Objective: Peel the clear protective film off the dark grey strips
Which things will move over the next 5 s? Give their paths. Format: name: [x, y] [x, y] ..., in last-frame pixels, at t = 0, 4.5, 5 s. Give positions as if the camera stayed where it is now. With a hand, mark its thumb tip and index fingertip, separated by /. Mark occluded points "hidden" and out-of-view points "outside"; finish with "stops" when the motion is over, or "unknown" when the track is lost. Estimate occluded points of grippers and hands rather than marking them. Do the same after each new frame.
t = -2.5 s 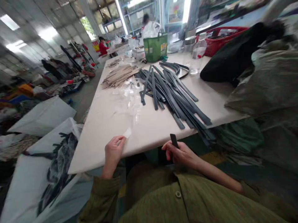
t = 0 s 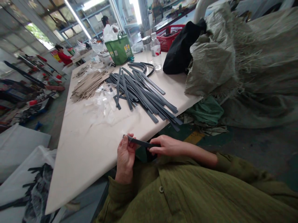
dark grey strip: [143, 144] [160, 152] [151, 180]
clear plastic film sleeve: [127, 138] [154, 148] [150, 179]
left hand: [127, 136]/[128, 136] [120, 113]/[122, 112] [147, 140]/[151, 135]
right hand: [150, 152]/[152, 154] [200, 153]/[198, 161] [153, 110]/[148, 114]

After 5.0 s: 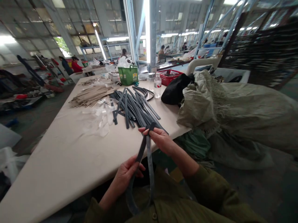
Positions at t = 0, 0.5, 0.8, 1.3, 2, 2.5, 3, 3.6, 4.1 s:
dark grey strip: [134, 208] [133, 161] [119, 188] outside hidden hidden hidden hidden hidden
clear plastic film sleeve: [133, 206] [132, 163] [120, 187] outside hidden hidden hidden hidden hidden
bunch of dark grey strips: [147, 115] [147, 115] [147, 115] [147, 115] [147, 115] [147, 115] [147, 115] [148, 122] [157, 123]
left hand: [138, 161]/[142, 156] [138, 164]/[140, 166] [123, 190]/[130, 187] [53, 216]/[62, 200] unknown
right hand: [148, 132]/[143, 134] [140, 132]/[136, 133] [141, 130]/[139, 130] [125, 154]/[122, 159] [133, 150]/[130, 148] [130, 151]/[127, 151] [137, 138]/[133, 136] [138, 117]/[141, 116] [143, 109]/[143, 113]

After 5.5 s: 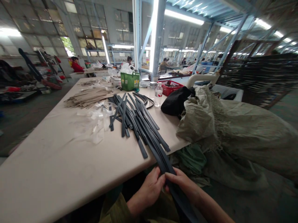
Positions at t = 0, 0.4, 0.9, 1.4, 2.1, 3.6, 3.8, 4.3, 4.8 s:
bunch of dark grey strips: [162, 160] [162, 166] [148, 165] [124, 176] [98, 200] [118, 191] [115, 192] [129, 159] [150, 151]
dark grey strip: hidden hidden hidden hidden hidden [108, 205] [100, 200] [117, 178] [132, 164]
left hand: [168, 174]/[170, 173] [161, 151]/[164, 151] [144, 144]/[143, 141] [134, 171]/[141, 172] [108, 182]/[111, 169] [99, 208]/[106, 202] [113, 199]/[115, 199] [124, 180]/[126, 191] unknown
right hand: [165, 173]/[163, 175] [177, 214]/[175, 210] outside [132, 185]/[136, 198] [117, 209]/outside [137, 203]/[135, 205] [132, 206]/[133, 210] [134, 182]/[139, 194] [156, 165]/[153, 172]

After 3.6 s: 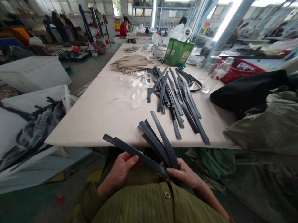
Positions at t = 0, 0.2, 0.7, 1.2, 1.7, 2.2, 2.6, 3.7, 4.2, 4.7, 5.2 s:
bunch of dark grey strips: [165, 155] [161, 154] [175, 136] [199, 143] [194, 139] [186, 132] [166, 121] [191, 149] [190, 148] [183, 137] [187, 149]
dark grey strip: [142, 158] [136, 151] [153, 143] [168, 139] [182, 134] [173, 125] [152, 112] [169, 147] [170, 145] [166, 138] [166, 145]
clear plastic film sleeve: hidden hidden hidden hidden [137, 99] [145, 114] [153, 129] [156, 123] [157, 126] [162, 132] [164, 139]
left hand: [138, 156]/[140, 155] [148, 156]/[147, 156] [161, 148]/[159, 156] unknown
right hand: [167, 169]/[161, 169] [163, 169]/[159, 171] [168, 154]/[167, 164] [196, 151]/[187, 155] [190, 151]/[183, 158] [179, 137]/[169, 139] [157, 124]/[156, 126] [183, 164]/[180, 172] [181, 164]/[180, 170] [177, 154]/[173, 160] [181, 167]/[177, 176]

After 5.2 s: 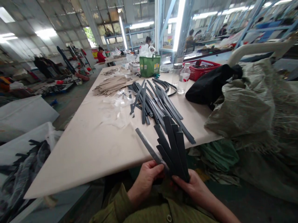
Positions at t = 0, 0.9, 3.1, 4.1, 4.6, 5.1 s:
bunch of dark grey strips: [176, 155] [189, 166] [161, 170] [159, 164] [159, 161] [155, 161]
dark grey strip: [155, 157] [162, 163] [127, 174] [130, 170] [122, 166] [126, 168]
clear plastic film sleeve: [152, 152] [158, 157] [121, 172] [124, 168] [113, 163] [119, 165]
left hand: [165, 165]/[166, 166] [177, 187]/[179, 184] [145, 191]/[147, 191] [151, 191]/[153, 183] [144, 179]/[146, 181] [146, 183]/[148, 184]
right hand: [173, 177]/[174, 188] [182, 190]/[182, 197] [161, 188]/[168, 190] unknown

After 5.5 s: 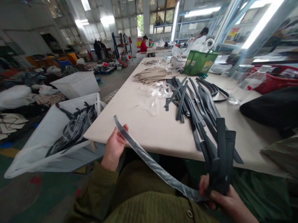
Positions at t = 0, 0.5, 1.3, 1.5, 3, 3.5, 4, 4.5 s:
bunch of dark grey strips: [221, 161] [203, 140] [216, 139] [233, 140] hidden hidden hidden [205, 138]
dark grey strip: [158, 170] [160, 178] [174, 167] [171, 168] [53, 153] [69, 125] hidden hidden
clear plastic film sleeve: [156, 168] [161, 178] [174, 167] [172, 168] [53, 150] [69, 124] hidden hidden
left hand: [119, 128]/[122, 126] [170, 143]/[172, 143] [191, 173]/[184, 181] [190, 170]/[187, 168] [40, 159]/[56, 138] [45, 98]/[44, 98] [115, 117]/[113, 119] [151, 114]/[156, 113]
right hand: [209, 191]/[202, 191] [192, 155]/[189, 161] [201, 152]/[201, 158] [214, 153]/[213, 158] unknown

